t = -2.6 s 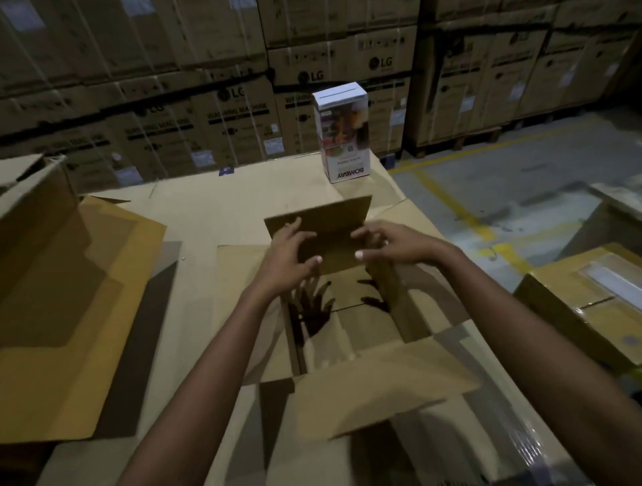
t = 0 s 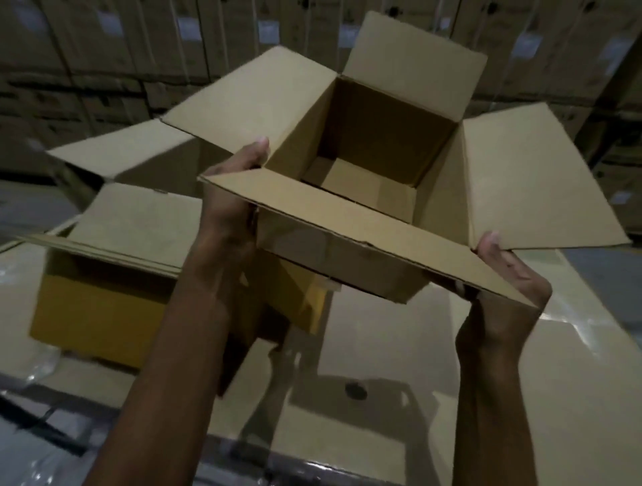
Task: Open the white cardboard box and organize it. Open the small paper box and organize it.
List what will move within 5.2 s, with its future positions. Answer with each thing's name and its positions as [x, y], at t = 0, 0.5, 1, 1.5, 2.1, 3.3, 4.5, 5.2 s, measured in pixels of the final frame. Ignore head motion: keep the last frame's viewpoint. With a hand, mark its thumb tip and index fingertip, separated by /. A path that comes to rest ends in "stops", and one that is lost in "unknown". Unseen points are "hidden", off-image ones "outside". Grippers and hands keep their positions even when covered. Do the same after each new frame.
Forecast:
plain open cardboard box: hidden hidden [192, 122] [217, 171] [212, 171] [220, 183] [220, 183] hidden

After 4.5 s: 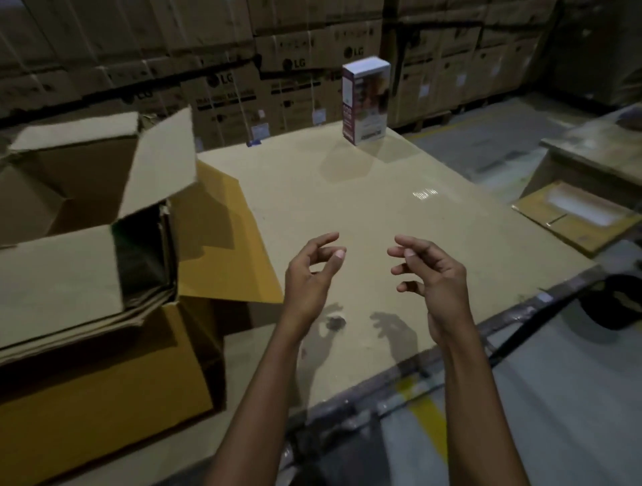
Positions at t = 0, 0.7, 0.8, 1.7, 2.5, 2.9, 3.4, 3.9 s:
small white Bombay product box: [365, 100] [365, 100] [365, 100] [365, 100] [365, 100] [379, 102] [436, 141] [455, 172]
left hand: [341, 252]/[339, 236] [421, 217]/[412, 222] [432, 215]/[426, 210] [439, 163]/[420, 145] [370, 88]/[356, 66] [384, 104]/[374, 78] [455, 134]/[441, 106] [492, 148]/[467, 126]
right hand: [407, 254]/[398, 242] [486, 202]/[480, 216] [493, 190]/[486, 202] [461, 151]/[455, 153] [377, 61]/[376, 60] [396, 79]/[395, 72] [472, 104]/[470, 93] [508, 143]/[514, 122]

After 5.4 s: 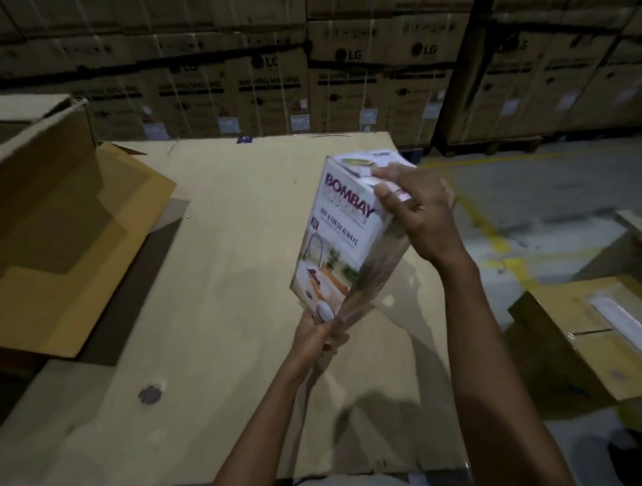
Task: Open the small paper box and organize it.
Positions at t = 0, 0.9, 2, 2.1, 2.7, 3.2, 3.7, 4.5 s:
small white Bombay product box: [349, 235] [327, 273] [343, 265] [344, 266] [358, 266] [352, 261] [358, 259] [366, 262]
left hand: [342, 318]/[338, 325] [325, 230]/[302, 213] [309, 240]/[312, 238] [313, 240]/[317, 239] [337, 227]/[332, 228] [351, 278]/[350, 261] [360, 235]/[361, 237] [285, 218]/[280, 201]
right hand: [384, 182]/[376, 173] [359, 237]/[355, 223] [350, 251]/[366, 225] [363, 243]/[377, 227] [413, 233]/[412, 227] [383, 272]/[379, 248] [388, 269]/[392, 228] [391, 273]/[413, 214]

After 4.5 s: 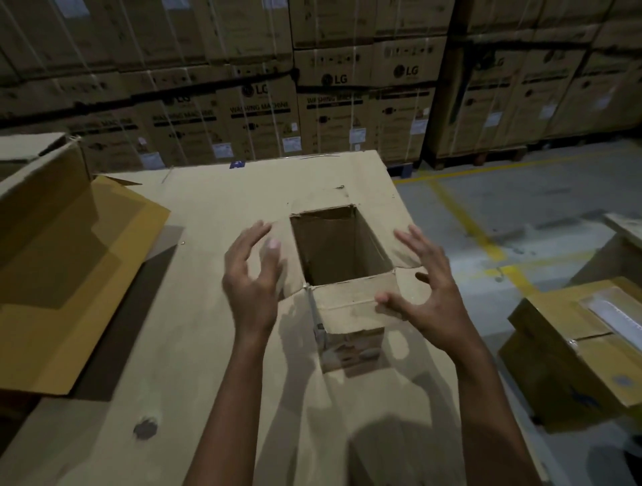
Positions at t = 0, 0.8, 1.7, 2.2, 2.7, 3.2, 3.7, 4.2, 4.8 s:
small white Bombay product box: [344, 286] [340, 293] outside outside outside outside outside outside outside
left hand: [272, 243]/[267, 226] [339, 337]/[300, 303] outside unknown
right hand: [377, 292]/[395, 232] [367, 331]/[376, 296] outside unknown

